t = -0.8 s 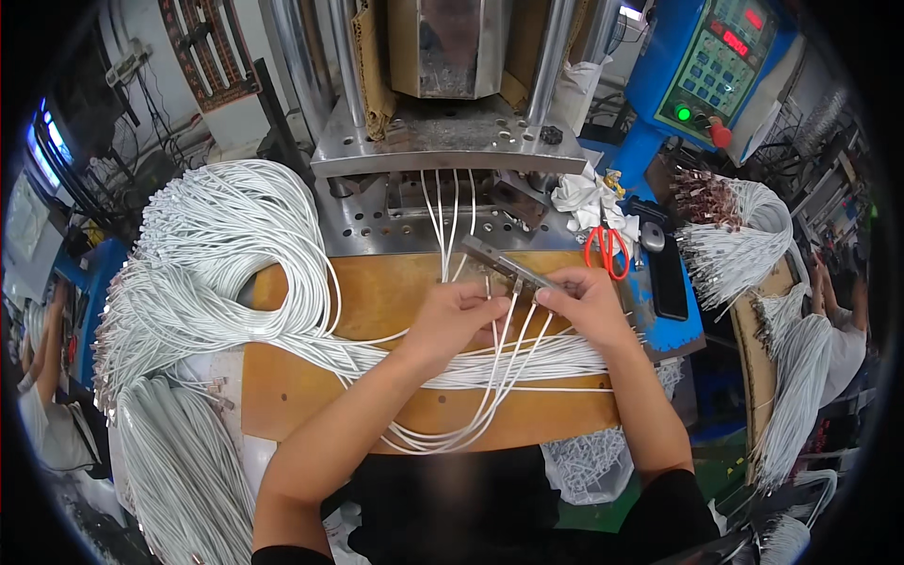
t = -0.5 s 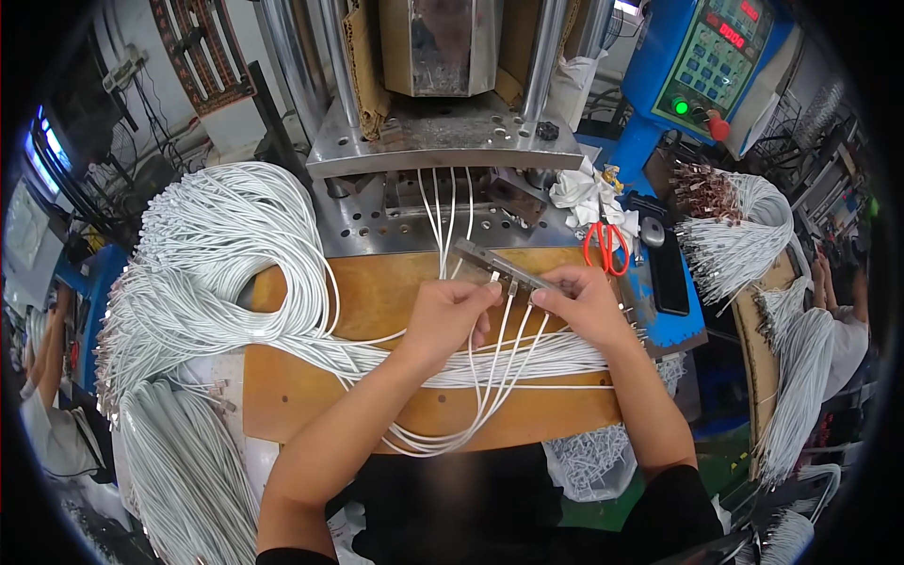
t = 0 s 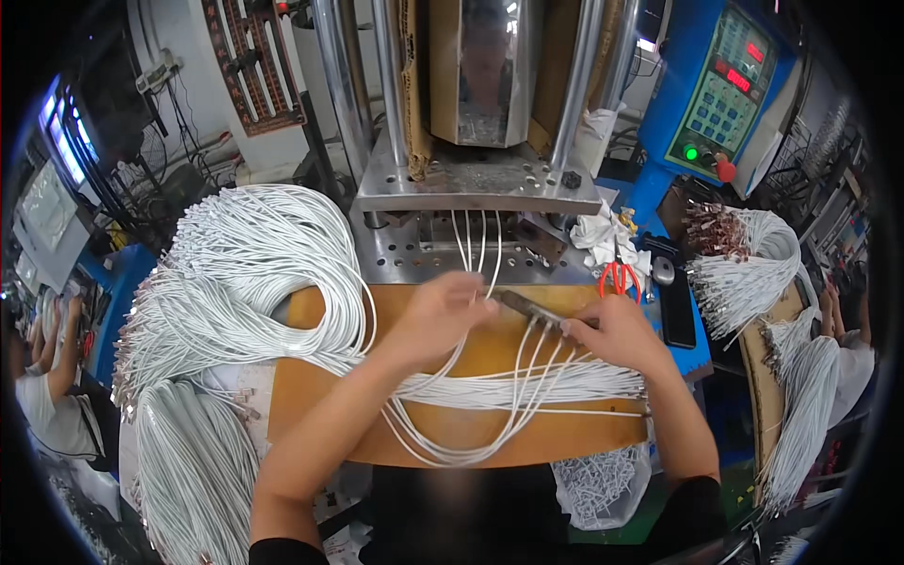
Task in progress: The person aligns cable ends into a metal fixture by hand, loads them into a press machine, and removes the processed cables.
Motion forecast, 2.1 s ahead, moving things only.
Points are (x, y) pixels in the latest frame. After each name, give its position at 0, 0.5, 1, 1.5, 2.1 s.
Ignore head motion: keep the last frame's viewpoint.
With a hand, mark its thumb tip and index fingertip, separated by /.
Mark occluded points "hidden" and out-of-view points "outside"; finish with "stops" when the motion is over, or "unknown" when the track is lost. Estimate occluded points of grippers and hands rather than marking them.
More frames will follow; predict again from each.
dark metal fixture bar: (541, 314) (561, 337) (561, 337) (549, 329) hidden
metal fixture bar with white molded plastic: hidden hidden (505, 261) (535, 279) (535, 279)
bunch of white cables with bare plugs: (508, 421) (504, 435) (504, 435) (491, 441) (494, 349)
bunch of white cables with molded ends: (473, 294) (479, 291) (500, 355) hidden hidden
left hand: (489, 294)/(488, 288) (480, 260)/(492, 261) (504, 340)/(516, 344) (323, 257)/(322, 285) (538, 301)/(525, 302)
right hand: (567, 317)/(573, 317) (518, 199)/(520, 191) (527, 254)/(542, 258) (572, 325)/(588, 320) (547, 216)/(542, 206)

